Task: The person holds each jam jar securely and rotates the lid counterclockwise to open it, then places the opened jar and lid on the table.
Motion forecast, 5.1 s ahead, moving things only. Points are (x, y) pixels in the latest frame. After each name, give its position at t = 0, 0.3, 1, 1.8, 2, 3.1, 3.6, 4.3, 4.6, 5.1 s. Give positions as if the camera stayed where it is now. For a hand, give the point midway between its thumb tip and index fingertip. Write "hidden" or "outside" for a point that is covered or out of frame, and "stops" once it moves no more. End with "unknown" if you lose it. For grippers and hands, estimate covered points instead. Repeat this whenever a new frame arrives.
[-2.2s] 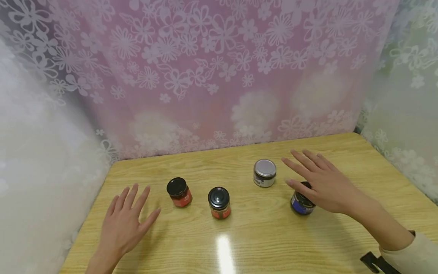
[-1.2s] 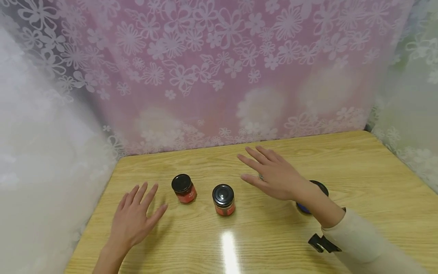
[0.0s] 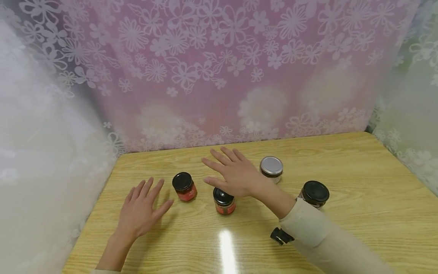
left hand: (172, 190) (174, 190) (177, 187) (181, 183) (183, 184) (193, 186) stops

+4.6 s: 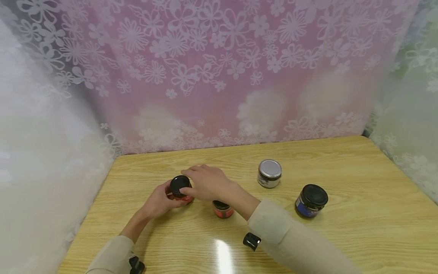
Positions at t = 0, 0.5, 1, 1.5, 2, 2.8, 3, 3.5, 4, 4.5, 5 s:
right hand: (186, 181) (182, 184) (180, 186) (183, 188) (182, 189) (181, 185) (182, 184) (181, 186) (179, 185) (178, 189) (176, 185)

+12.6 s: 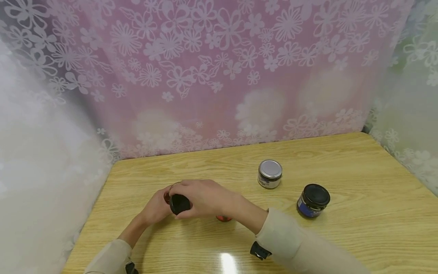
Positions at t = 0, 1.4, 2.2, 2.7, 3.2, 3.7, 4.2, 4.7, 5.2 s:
black lid with white inside: (180, 204) (184, 232) (183, 235) (183, 237) stops
right hand: (178, 207) (184, 233) (184, 235) (185, 236) (187, 239) (185, 241) (184, 239) (183, 240) (208, 214)

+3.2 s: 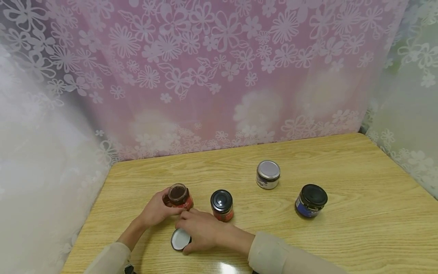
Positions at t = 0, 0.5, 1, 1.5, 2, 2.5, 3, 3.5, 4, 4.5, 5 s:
left hand: (189, 199) (190, 199) (189, 198) (186, 195) (184, 195) (195, 201) (209, 209) (217, 217) (217, 215) (218, 212) (223, 207)
right hand: (185, 240) (184, 242) (183, 240) (182, 241) (207, 214) (227, 203) (239, 204) (242, 206) stops

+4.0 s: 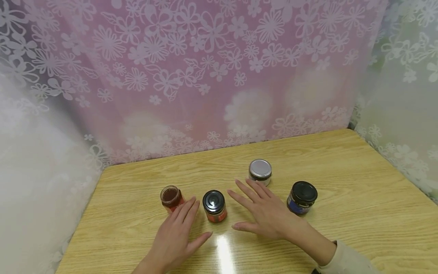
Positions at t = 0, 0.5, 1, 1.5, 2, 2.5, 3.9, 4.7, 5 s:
larger red-label jar with black lid: (215, 206) (215, 206) (215, 206) (215, 206) (216, 206) (215, 208) (227, 217) (232, 223) (232, 226)
left hand: (209, 215) (211, 212) (216, 207) (222, 207) (226, 208) (226, 210) (234, 220) (237, 227) (239, 229)

